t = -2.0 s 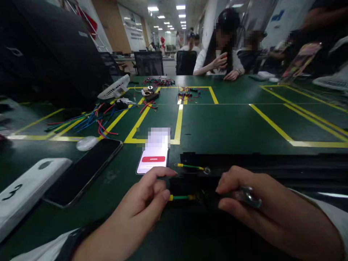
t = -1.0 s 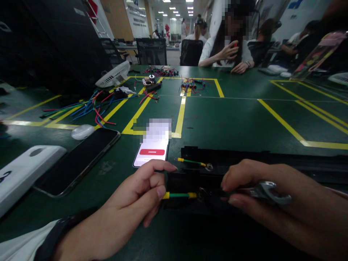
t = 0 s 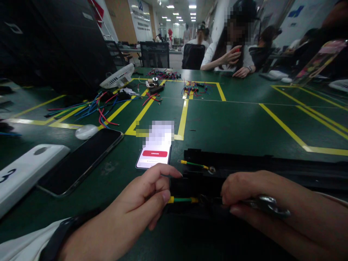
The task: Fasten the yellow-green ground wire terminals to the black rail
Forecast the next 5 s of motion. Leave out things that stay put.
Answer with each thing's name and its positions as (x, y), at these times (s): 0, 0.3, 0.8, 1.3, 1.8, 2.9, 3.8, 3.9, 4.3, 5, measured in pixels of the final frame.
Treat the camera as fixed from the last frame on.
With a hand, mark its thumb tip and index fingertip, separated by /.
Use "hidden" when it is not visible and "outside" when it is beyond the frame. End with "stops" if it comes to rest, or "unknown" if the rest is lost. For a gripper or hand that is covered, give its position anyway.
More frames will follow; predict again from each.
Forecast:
silver open-end wrench: (246, 202) (245, 201) (240, 201) (247, 186) (248, 204) (245, 203) (248, 204) (248, 204) (244, 208) (243, 203)
right hand: (233, 207)/(224, 209) (234, 203)/(225, 209) (235, 203)/(217, 208) (238, 193)/(230, 195) (226, 208)/(231, 210) (234, 209)/(225, 213) (228, 210)/(231, 210) (229, 212)/(232, 212) (231, 209)/(226, 213) (231, 210)/(221, 212)

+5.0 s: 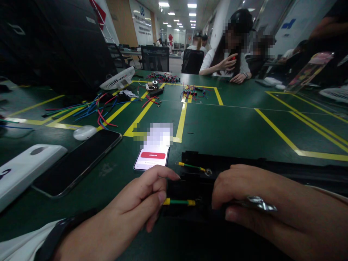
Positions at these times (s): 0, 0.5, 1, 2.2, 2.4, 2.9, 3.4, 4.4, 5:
silver open-end wrench: (237, 203) (240, 204) (241, 193) (234, 205) (234, 206) (236, 200) (245, 194) (242, 212) (243, 209)
right hand: (226, 210)/(216, 211) (228, 214)/(217, 218) (228, 197)/(219, 200) (218, 213)/(224, 215) (223, 211)/(220, 215) (224, 203)/(218, 210) (211, 196)/(211, 196) (221, 216)/(228, 219) (227, 213)/(217, 215)

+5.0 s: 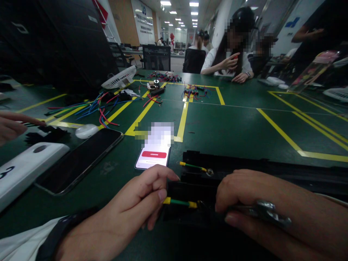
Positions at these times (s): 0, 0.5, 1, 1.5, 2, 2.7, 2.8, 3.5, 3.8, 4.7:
silver open-end wrench: (245, 210) (257, 195) (254, 209) (248, 212) (249, 211) (252, 207) (252, 208) (249, 210) (250, 210) (248, 214)
right hand: (229, 213)/(219, 215) (237, 201)/(236, 215) (233, 216)/(232, 216) (231, 218)/(229, 220) (232, 216)/(225, 222) (228, 213)/(233, 214) (228, 218)/(231, 213) (229, 212)/(228, 217) (231, 217)/(227, 222) (224, 223)/(232, 216)

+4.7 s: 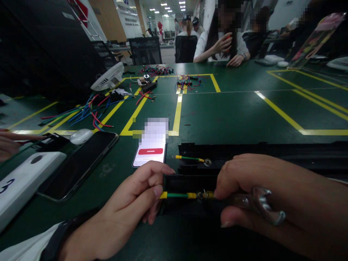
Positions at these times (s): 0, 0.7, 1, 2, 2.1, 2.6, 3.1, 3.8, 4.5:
silver open-end wrench: (241, 200) (245, 198) (258, 188) (243, 202) (245, 202) (243, 198) (243, 195) (245, 193) (243, 196)
right hand: (218, 212)/(225, 205) (223, 208)/(219, 213) (228, 202)/(220, 187) (222, 216)/(219, 203) (224, 210)/(220, 203) (198, 190)/(203, 187) (223, 203)/(224, 206) (223, 208)/(222, 210) (222, 210)/(221, 208)

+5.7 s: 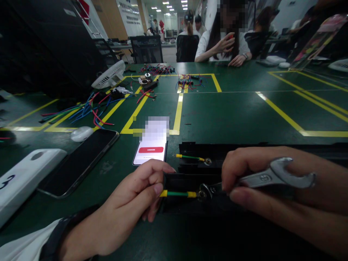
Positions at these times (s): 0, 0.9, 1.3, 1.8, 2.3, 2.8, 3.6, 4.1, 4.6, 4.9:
silver open-end wrench: (254, 181) (245, 193) (247, 199) (264, 198) (247, 202) (246, 198) (245, 198) (243, 203) (244, 201) (246, 203)
left hand: (161, 179)/(173, 172) (162, 179)/(174, 171) (162, 178)/(174, 172) (161, 179)/(173, 172) (162, 183)/(175, 174) (163, 181)/(174, 172) (163, 180)/(174, 171) (163, 181)/(174, 170) (166, 179)/(174, 184) (169, 177)/(169, 189)
right hand: (227, 196)/(222, 188) (220, 198)/(216, 208) (225, 206)/(213, 219) (230, 200)/(229, 197) (223, 206)/(221, 204) (221, 198)/(220, 206) (217, 201)/(216, 209) (214, 208)/(218, 214) (218, 205)/(215, 214) (223, 205)/(218, 216)

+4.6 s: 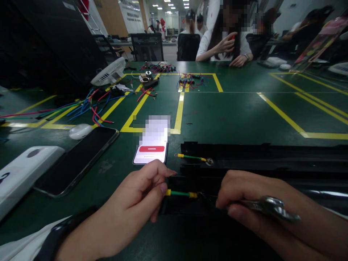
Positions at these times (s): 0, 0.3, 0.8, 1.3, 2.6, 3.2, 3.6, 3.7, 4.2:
silver open-end wrench: (249, 204) (251, 207) (259, 202) (251, 208) (268, 196) (248, 194) (243, 198) (242, 197) (261, 194)
left hand: (167, 180)/(175, 186) (171, 178)/(171, 190) (171, 179)/(168, 192) (167, 181)/(173, 172) (165, 180)/(171, 176) stops
right hand: (222, 208)/(218, 217) (226, 209)/(222, 219) (225, 202)/(230, 209) (222, 208)/(228, 219) (237, 196)/(242, 201) (227, 201)/(228, 204) (223, 202)/(225, 208) (225, 202)/(226, 209) (232, 199)/(232, 202)

